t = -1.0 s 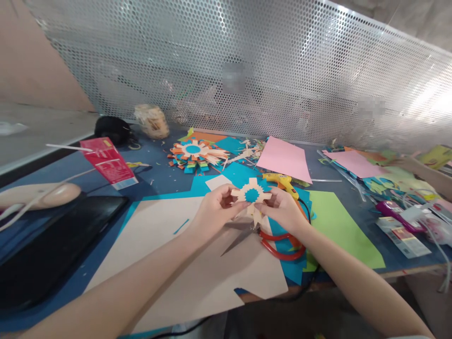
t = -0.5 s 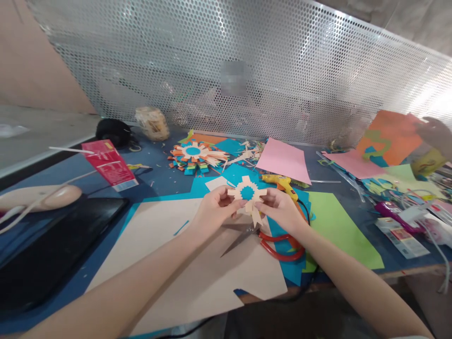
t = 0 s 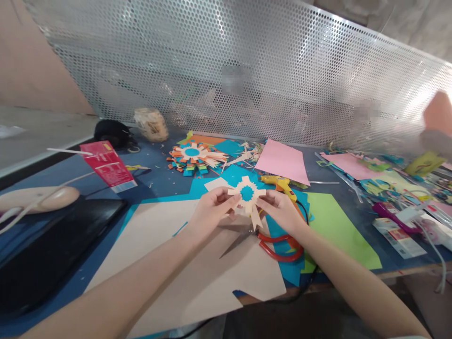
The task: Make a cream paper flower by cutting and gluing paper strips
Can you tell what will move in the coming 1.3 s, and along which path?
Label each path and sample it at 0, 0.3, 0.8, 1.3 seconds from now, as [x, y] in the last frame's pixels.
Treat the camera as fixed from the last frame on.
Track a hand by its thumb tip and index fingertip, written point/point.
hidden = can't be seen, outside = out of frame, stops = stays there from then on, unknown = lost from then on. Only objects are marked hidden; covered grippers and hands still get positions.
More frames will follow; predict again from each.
right hand: [254, 200]/[259, 203] [254, 202]/[270, 204] [253, 205]/[259, 202] [253, 206]/[260, 202]

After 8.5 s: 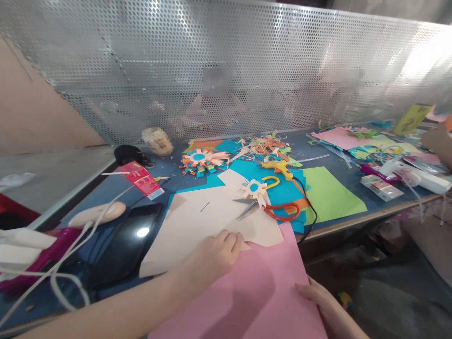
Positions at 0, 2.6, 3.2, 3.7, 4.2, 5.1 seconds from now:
stack of pink paper: hidden [270, 280] [272, 277] [262, 271] [269, 267] [263, 222]
large cream paper sheet: [205, 224] [194, 221] [193, 220] [191, 219] [198, 220] [207, 220]
left hand: [227, 243]/[239, 238] [217, 235]/[232, 231] [211, 237]/[230, 231] [208, 235]/[228, 230] [209, 235]/[232, 229] [230, 234]/[243, 226]

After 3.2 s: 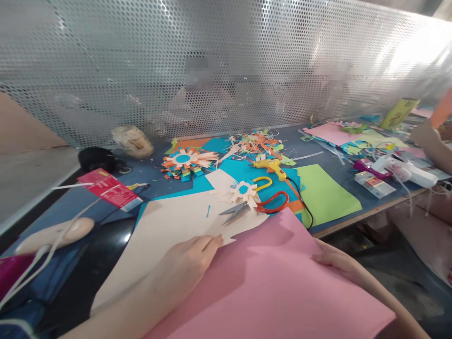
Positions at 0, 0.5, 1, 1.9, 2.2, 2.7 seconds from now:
stack of pink paper: [268, 287] [257, 282] [265, 277] [257, 229] [262, 230] [277, 231]
large cream paper sheet: [177, 234] [174, 233] [182, 234] [192, 234] [197, 233] [201, 245]
left hand: [198, 251]/[221, 241] [194, 251]/[219, 241] [195, 251]/[222, 240] [220, 248]/[235, 237] [224, 247]/[238, 235] [235, 263]/[245, 248]
right hand: [309, 258]/[289, 237] [306, 243]/[291, 225] [300, 237]/[292, 218] [269, 204]/[264, 195] [281, 205]/[274, 201] [287, 201]/[284, 198]

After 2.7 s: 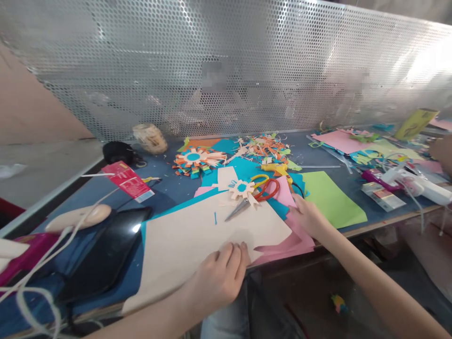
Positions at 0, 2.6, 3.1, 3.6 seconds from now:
stack of pink paper: [279, 235] [294, 226] stops
large cream paper sheet: [205, 240] [209, 230] stops
right hand: [290, 206]/[288, 203] [262, 188]/[247, 183] [255, 196]/[244, 190] [264, 187]/[248, 180]

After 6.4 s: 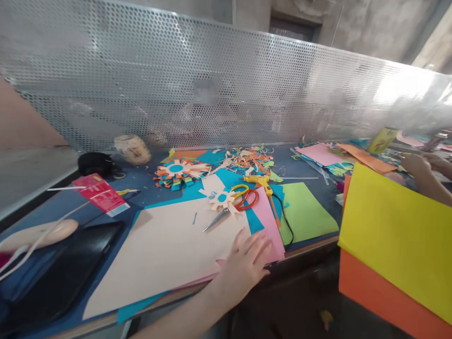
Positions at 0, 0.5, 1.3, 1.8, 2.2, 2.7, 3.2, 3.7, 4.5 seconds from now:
stack of pink paper: [267, 231] [267, 229] [259, 206] [264, 214] [266, 219] [266, 231] [265, 243] stops
yellow and orange paper sheets: hidden hidden [292, 262] [263, 256] [269, 253] [270, 264] stops
large cream paper sheet: [173, 250] [173, 250] [165, 246] [174, 242] [174, 242] [178, 239] [185, 239] [189, 241] [194, 243]
left hand: [270, 271]/[271, 245] [253, 250]/[262, 244] [240, 227]/[252, 220] [248, 236]/[259, 228] [252, 248]/[262, 237] [255, 264]/[262, 251] [256, 277]/[263, 260] [197, 249]/[185, 228] [199, 190]/[204, 185]

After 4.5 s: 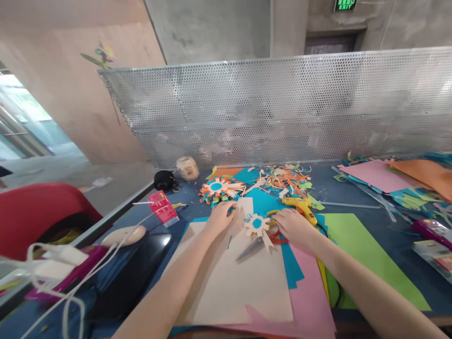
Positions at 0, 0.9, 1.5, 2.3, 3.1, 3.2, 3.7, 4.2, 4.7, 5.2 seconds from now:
cream paper flower ring: [257, 224] [257, 224] [245, 228] [240, 230] [248, 229] [248, 227] [246, 232] [247, 231] [241, 224] [240, 219]
small cream paper rectangle: [244, 208] [240, 200] [226, 193] [231, 196] [235, 207] stops
left hand: [234, 210]/[239, 206] [237, 207]/[236, 191] [224, 196]/[219, 193] [232, 199]/[229, 196] [245, 223]/[246, 205] [244, 223]/[241, 205] [245, 237]/[244, 215] [244, 229]/[240, 210] [248, 229]/[244, 208] [241, 216]/[245, 213]

